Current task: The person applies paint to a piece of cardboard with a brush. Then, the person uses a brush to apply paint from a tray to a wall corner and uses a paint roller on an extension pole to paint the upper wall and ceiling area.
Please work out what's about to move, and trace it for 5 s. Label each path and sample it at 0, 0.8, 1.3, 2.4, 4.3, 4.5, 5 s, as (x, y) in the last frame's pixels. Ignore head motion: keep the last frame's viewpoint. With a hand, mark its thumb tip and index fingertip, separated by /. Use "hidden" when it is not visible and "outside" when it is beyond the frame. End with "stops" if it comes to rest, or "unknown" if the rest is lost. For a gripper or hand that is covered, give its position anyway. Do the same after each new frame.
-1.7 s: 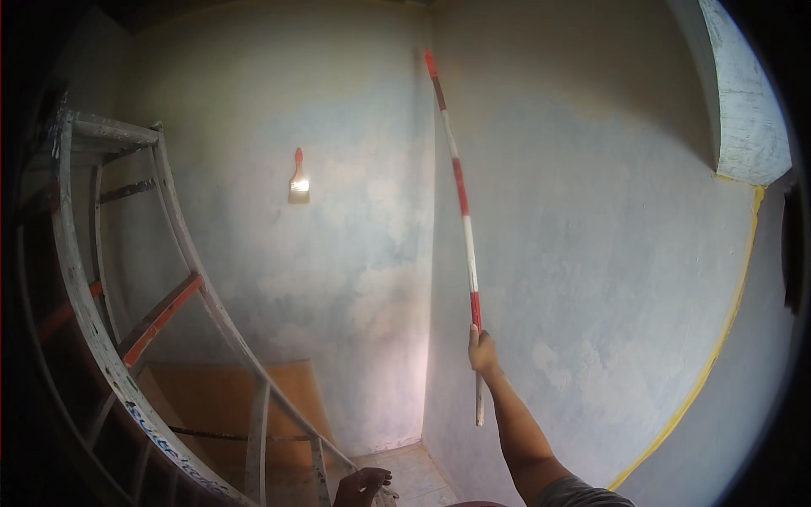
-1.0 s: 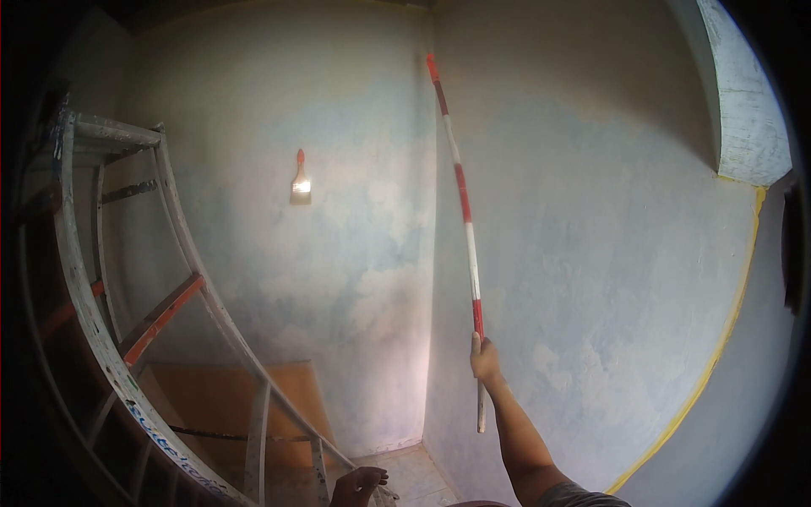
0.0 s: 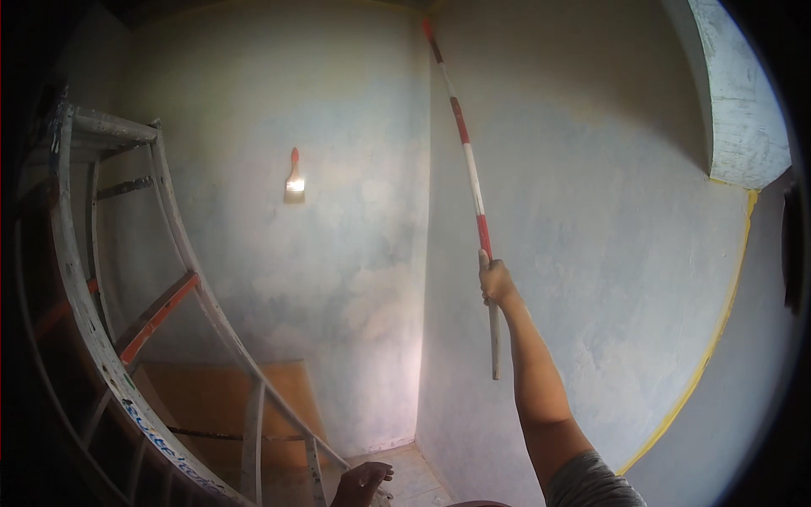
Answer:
paint roller on red-and-white extension pole: (471, 169) (475, 160) (469, 168) (467, 206) (458, 176) stops
left hand: (381, 470)/(390, 475) (392, 470)/(400, 473) (391, 478)/(398, 481) (395, 477)/(402, 478) (476, 335)/(489, 365) (476, 339)/(490, 367) (479, 342)/(495, 366)
right hand: (480, 246)/(484, 274) (484, 242)/(486, 272) (476, 253)/(478, 279) (474, 290)/(482, 308) (456, 221)/(467, 208) (462, 219)/(471, 205) (462, 227)/(472, 214)

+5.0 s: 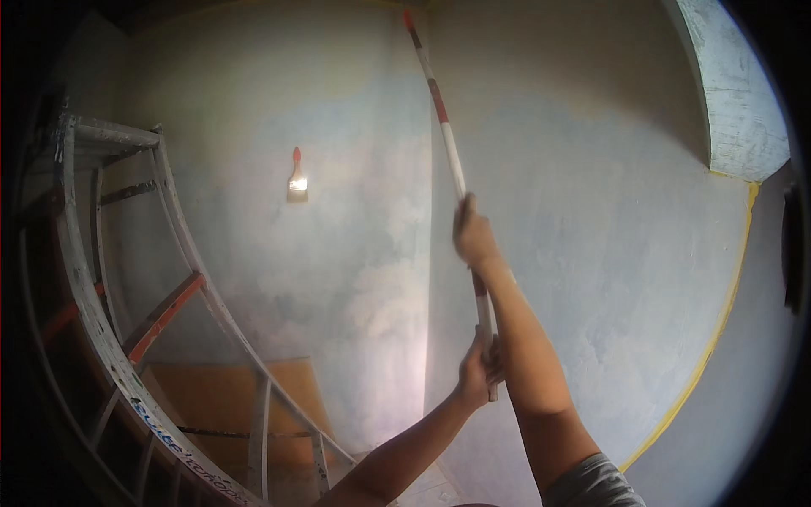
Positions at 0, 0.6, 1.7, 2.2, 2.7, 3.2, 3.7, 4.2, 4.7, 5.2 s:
paint roller on red-and-white extension pole: (456, 169) (453, 182) (443, 209) (425, 198) (429, 180) (440, 193) (440, 220) (446, 199) (449, 236) (448, 231)
left hand: (480, 336)/(496, 359) (472, 338)/(483, 365) (463, 377)/(476, 400) (447, 369)/(458, 394) (441, 355)/(453, 378) (450, 368)/(459, 393) (456, 384)/(464, 409) (459, 373)/(468, 397) (465, 399)/(472, 423) (462, 404)/(470, 428)
right hand: (462, 220)/(472, 207) (456, 223)/(463, 212) (446, 265)/(458, 248) (431, 260)/(445, 243) (426, 240)/(440, 224) (438, 251)/(450, 237) (443, 274)/(456, 258) (445, 265)/(458, 250) (451, 293)/(461, 278) (448, 298)/(460, 281)

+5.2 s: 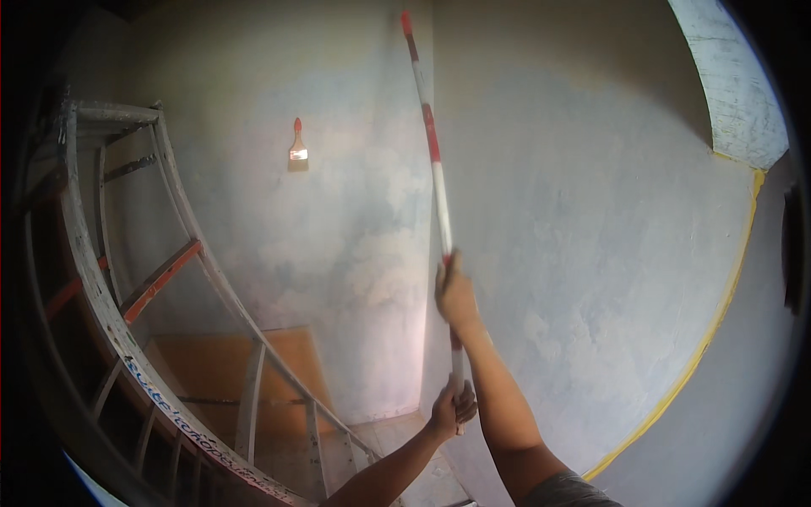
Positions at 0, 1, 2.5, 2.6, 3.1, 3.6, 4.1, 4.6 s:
paint roller on red-and-white extension pole: (442, 200) (462, 238) (443, 144) (437, 176) (439, 167) (441, 142) (435, 132) (433, 167)
left hand: (451, 375)/(458, 401) (450, 422)/(468, 423) (473, 357)/(491, 380) (463, 382)/(480, 405) (469, 371)/(482, 398) (460, 351)/(471, 380) (463, 337)/(475, 363) (457, 369)/(467, 397)
right hand: (440, 267)/(453, 250) (466, 320)/(481, 293) (450, 199)/(460, 166) (442, 225)/(453, 190) (448, 224)/(459, 188) (441, 198)/(453, 166) (440, 191)/(451, 157) (439, 228)/(450, 196)

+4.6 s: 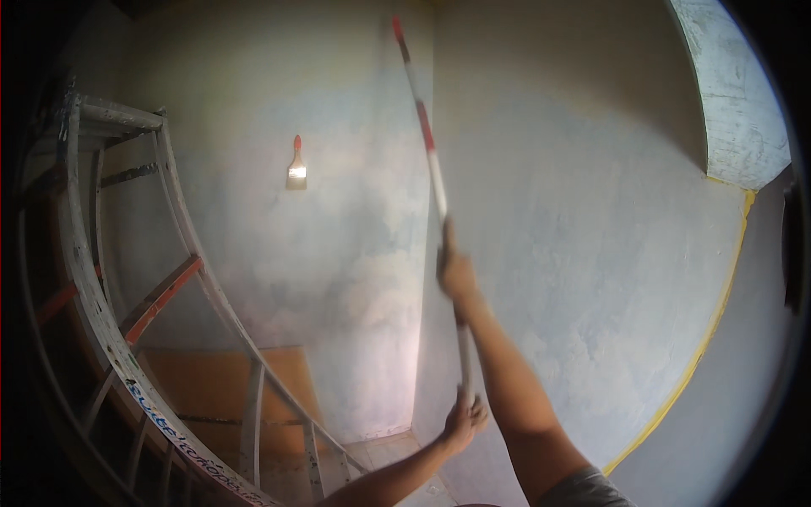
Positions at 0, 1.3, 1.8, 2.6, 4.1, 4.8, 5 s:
paint roller on red-and-white extension pole: (440, 191) (456, 189) (443, 221) (453, 213) (470, 186) stops
left hand: (461, 389)/(471, 416) (471, 356)/(479, 380) (462, 377)/(469, 400) (464, 389)/(475, 411) (482, 353)/(490, 378) stops
right hand: (444, 251)/(456, 220) (458, 246)/(469, 214) (447, 271)/(460, 241) (455, 288)/(466, 257) (472, 241)/(481, 216) stops

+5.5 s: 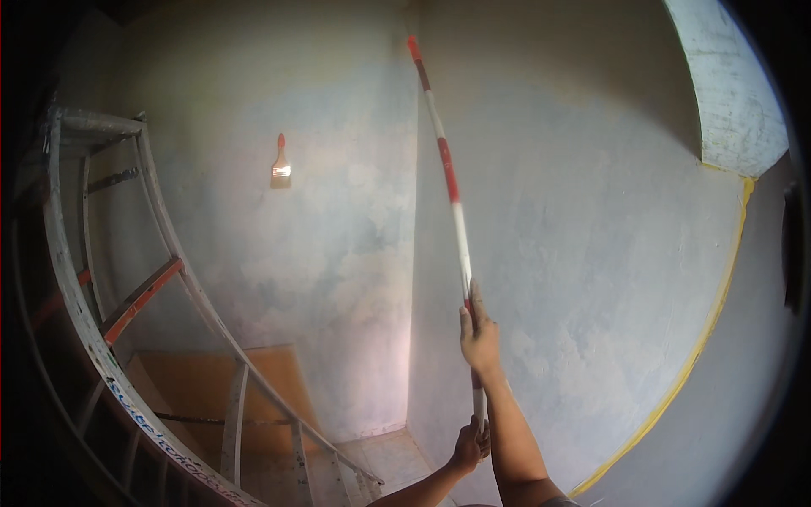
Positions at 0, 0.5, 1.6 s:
paint roller on red-and-white extension pole: (460, 232) (455, 224) (442, 160)
left hand: (472, 413)/(485, 433) (472, 416)/(481, 438) (467, 346)/(487, 368)
right hand: (465, 309)/(475, 282) (460, 307)/(470, 278) (447, 218)/(457, 185)

